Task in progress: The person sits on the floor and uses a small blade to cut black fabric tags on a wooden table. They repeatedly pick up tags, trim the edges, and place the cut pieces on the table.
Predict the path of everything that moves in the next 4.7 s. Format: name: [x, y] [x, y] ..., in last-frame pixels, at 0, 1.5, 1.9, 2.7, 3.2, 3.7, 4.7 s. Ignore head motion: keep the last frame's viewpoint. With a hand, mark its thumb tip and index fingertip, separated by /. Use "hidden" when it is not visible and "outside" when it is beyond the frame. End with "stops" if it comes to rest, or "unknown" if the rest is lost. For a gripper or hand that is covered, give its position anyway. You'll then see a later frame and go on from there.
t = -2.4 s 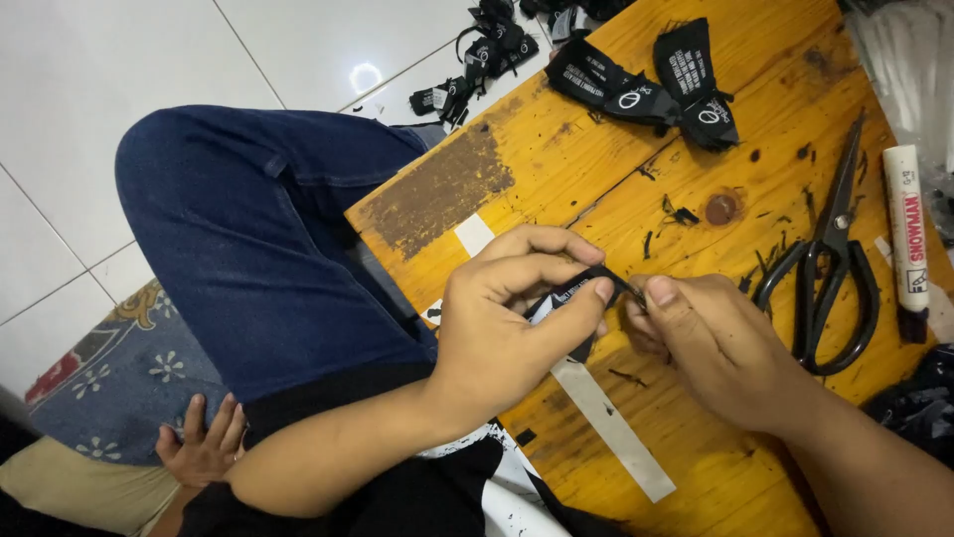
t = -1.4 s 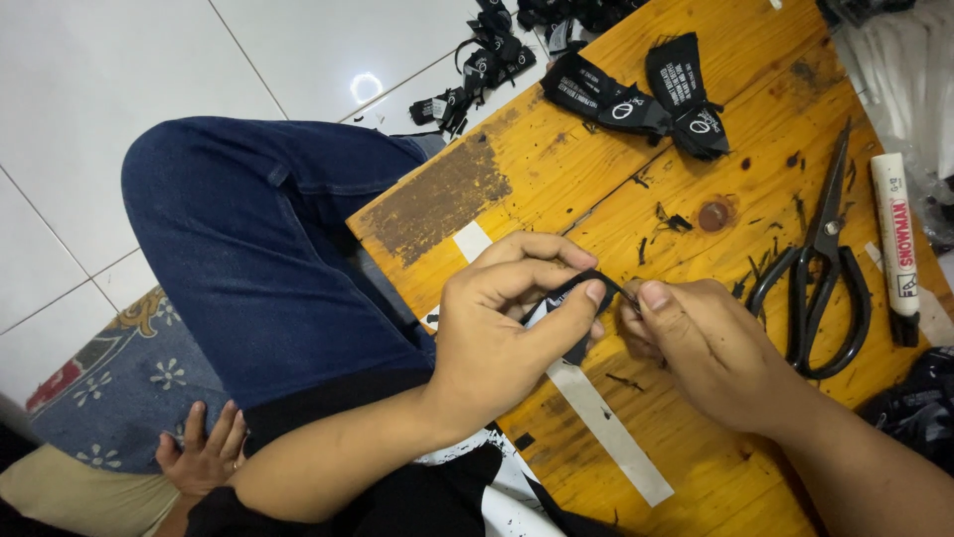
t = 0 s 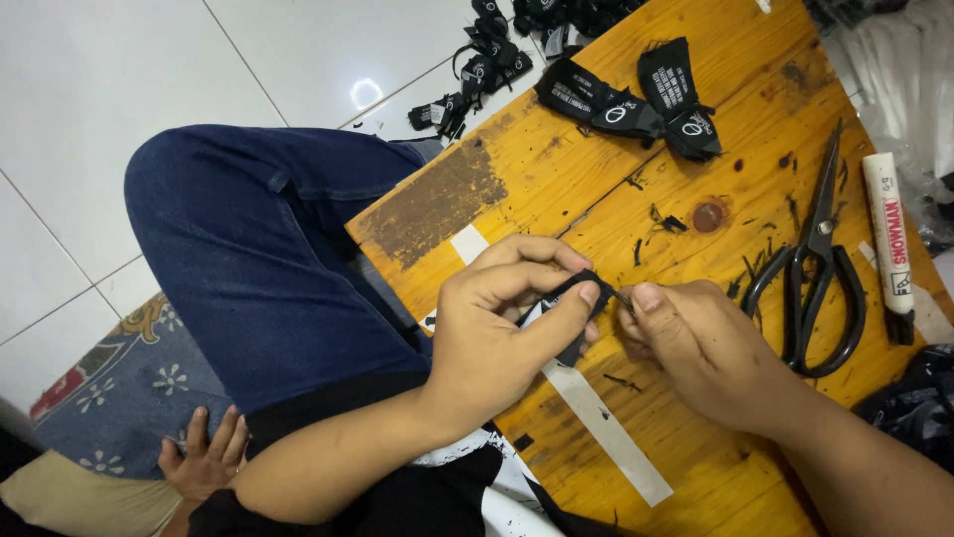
black fabric tag stack: [572, 309] [585, 319] stops
left hand: [592, 292]/[596, 309] [602, 301]/[603, 312] [602, 301]/[606, 318] [604, 304]/[605, 315] [605, 305]/[607, 316] [607, 306]/[608, 318] [596, 296]/[602, 311]

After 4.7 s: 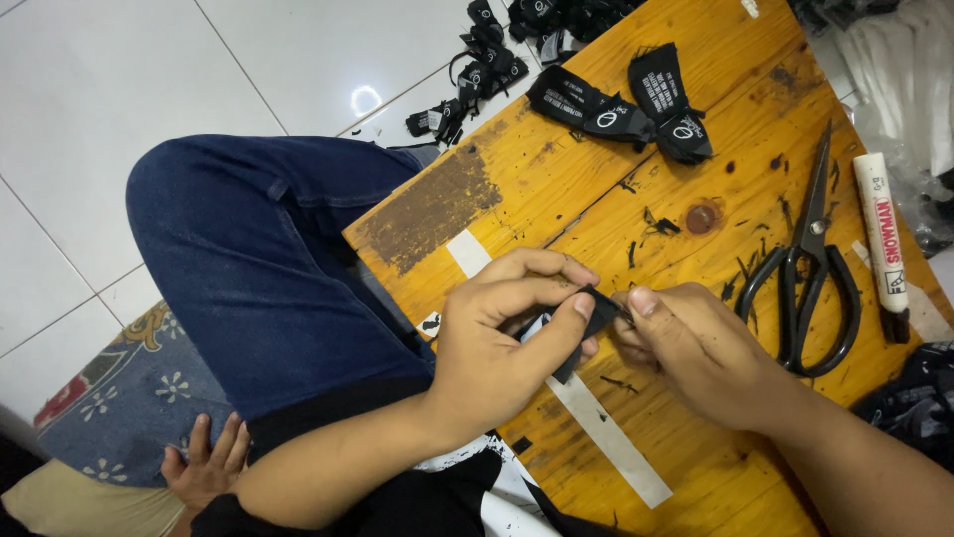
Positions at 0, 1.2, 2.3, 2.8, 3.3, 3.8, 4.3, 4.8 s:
black fabric tag stack: [581, 325] [582, 327] [583, 328] [584, 320] [600, 327] [606, 331] [618, 360] [624, 343]
small black thread snips: [625, 313] [625, 314] [626, 315] [716, 296] [725, 289] [714, 308] [720, 315] [714, 304]
left hand: [588, 299]/[595, 313] [593, 306]/[596, 319] [595, 306]/[603, 321] [586, 312]/[608, 307] [601, 335]/[621, 332] [605, 353]/[596, 369] [620, 350]/[617, 370] [640, 369]/[595, 338]
right hand: [629, 296]/[661, 359] [628, 295]/[661, 361] [628, 295]/[656, 364] [658, 316]/[638, 278] [688, 295]/[662, 326] [626, 328]/[636, 306] [649, 325]/[646, 325] [653, 306]/[656, 296]

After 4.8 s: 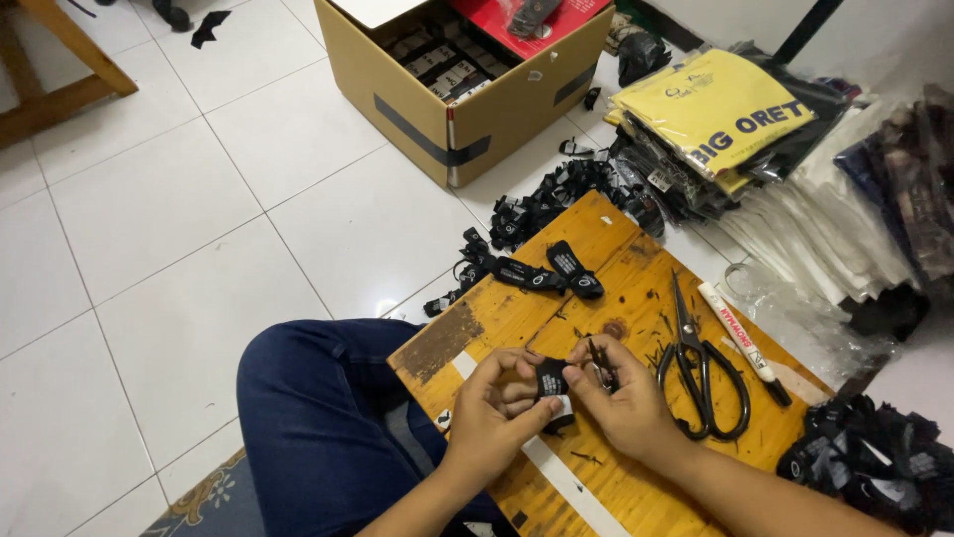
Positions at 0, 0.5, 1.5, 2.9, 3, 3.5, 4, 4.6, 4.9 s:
black fabric tag stack: [553, 392] [551, 390] [550, 406] [527, 385] stops
small black thread snips: [602, 365] [608, 374] [613, 383] [567, 390] stops
left hand: [560, 401]/[530, 384] [556, 400]/[537, 360] [566, 409]/[572, 397] [541, 380]/[543, 379] [542, 380]/[543, 381] stops
right hand: [568, 371]/[570, 366] [563, 386]/[562, 365] [570, 400]/[568, 388] [568, 378]/[580, 426] [568, 378]/[583, 425] [570, 376]/[589, 424] stops

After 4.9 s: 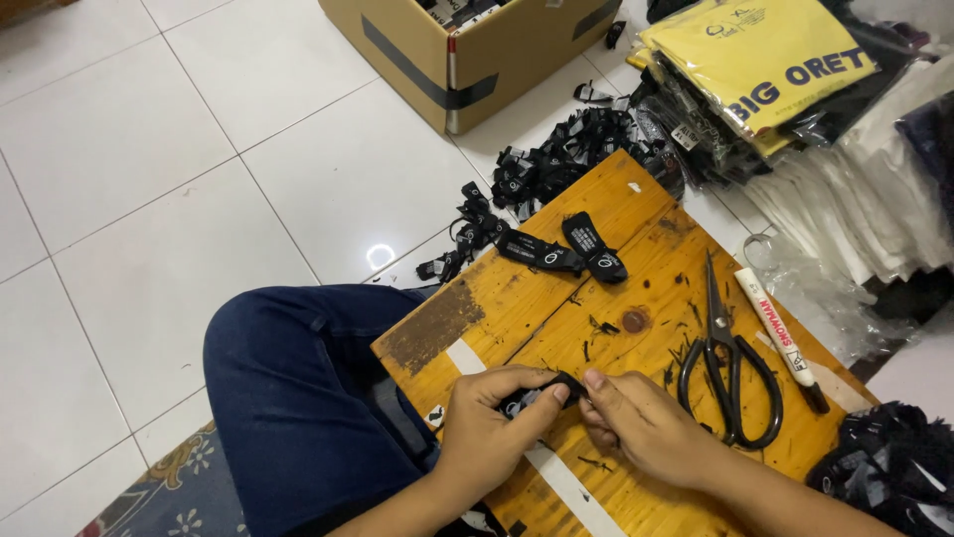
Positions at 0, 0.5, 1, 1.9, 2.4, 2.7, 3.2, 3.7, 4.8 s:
black fabric tag stack: [546, 394] [545, 394] [549, 385] [553, 390] [559, 398] [546, 408] [534, 384] [529, 385] [522, 379]
small black thread snips: [583, 392] [581, 392] [631, 377] [636, 376] [638, 384] [632, 385] [595, 387] [574, 386] [571, 382]
left hand: [564, 389]/[566, 385] [564, 391]/[567, 385] [552, 385]/[559, 378] [562, 398]/[553, 344] [565, 394]/[559, 380] [558, 398]/[557, 397] [549, 381]/[546, 386] [545, 374]/[545, 380] [537, 370]/[536, 378]
right hand: [588, 373]/[607, 434] [586, 376]/[608, 430] [580, 400]/[578, 369] [579, 399]/[604, 371] [582, 394]/[583, 389] [582, 395]/[582, 396] [597, 364]/[590, 420] [579, 377]/[596, 429] [577, 372]/[598, 425]

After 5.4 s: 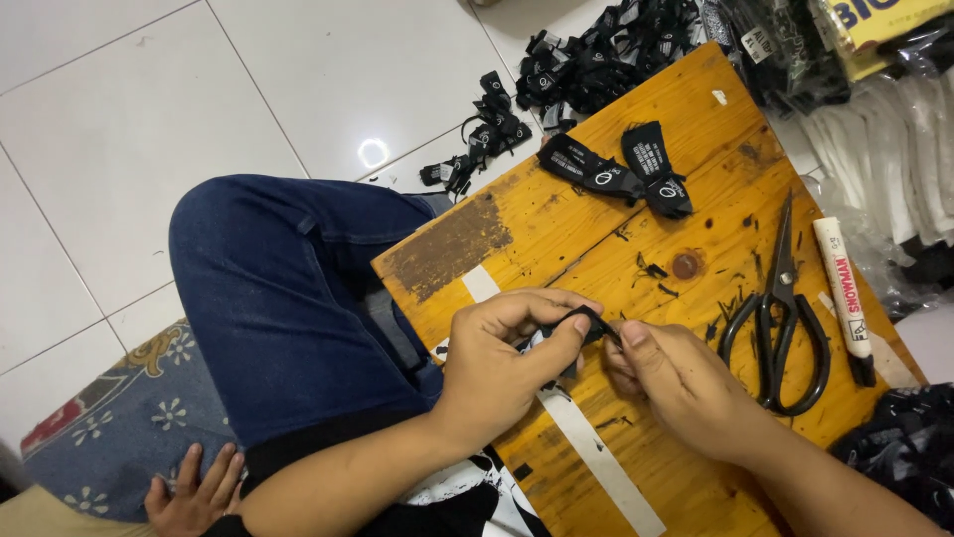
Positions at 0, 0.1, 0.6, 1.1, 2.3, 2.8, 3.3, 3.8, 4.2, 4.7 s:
black fabric tag stack: [569, 333] [571, 332] [573, 332] [574, 330] [576, 334] [577, 334] [581, 337] [583, 341] stops
left hand: [586, 323]/[581, 331] [584, 323]/[579, 336] [586, 323]/[586, 332] [587, 320]/[587, 329] [593, 326]/[589, 336] [591, 326]/[587, 336] [595, 328]/[593, 340] [597, 332]/[596, 344] [599, 334]/[596, 345] [602, 338]/[602, 347]

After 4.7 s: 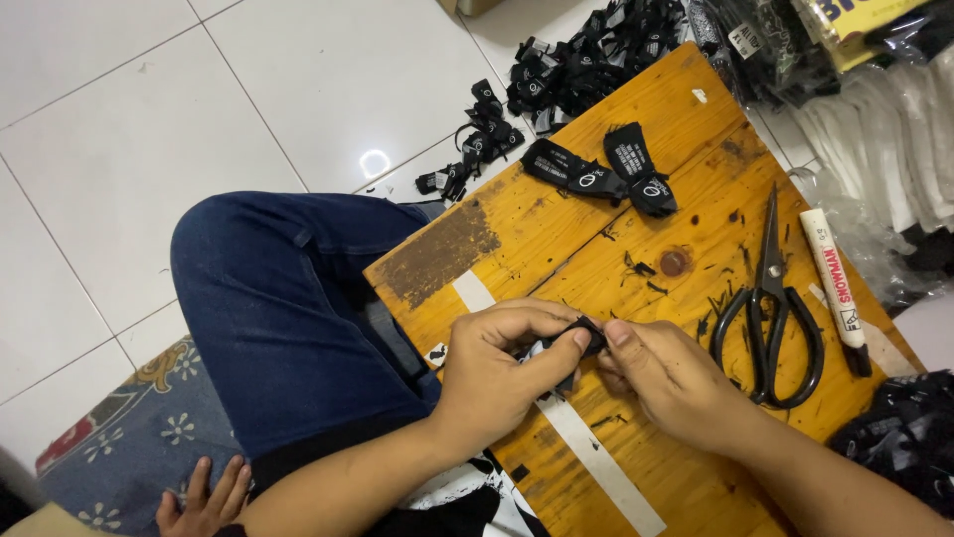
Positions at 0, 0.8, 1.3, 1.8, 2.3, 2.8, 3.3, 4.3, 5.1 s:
small black thread snips: [605, 340] [605, 343] [605, 343] [623, 323] [606, 339] [602, 338] [601, 337] [604, 333] [648, 316]
left hand: [585, 337]/[586, 345] [586, 340]/[582, 346] [586, 341]/[586, 344] [587, 332]/[589, 346] [579, 334]/[576, 335] [578, 333]/[571, 336] [576, 334]/[573, 335] [577, 334]/[572, 338] [569, 325]/[571, 335]
right hand: [608, 327]/[622, 389] [607, 330]/[627, 387] [609, 331]/[629, 390] [639, 314]/[650, 375] [615, 328]/[628, 386] [613, 329]/[633, 389] [612, 328]/[626, 390] [616, 325]/[637, 384] [667, 303]/[630, 353]

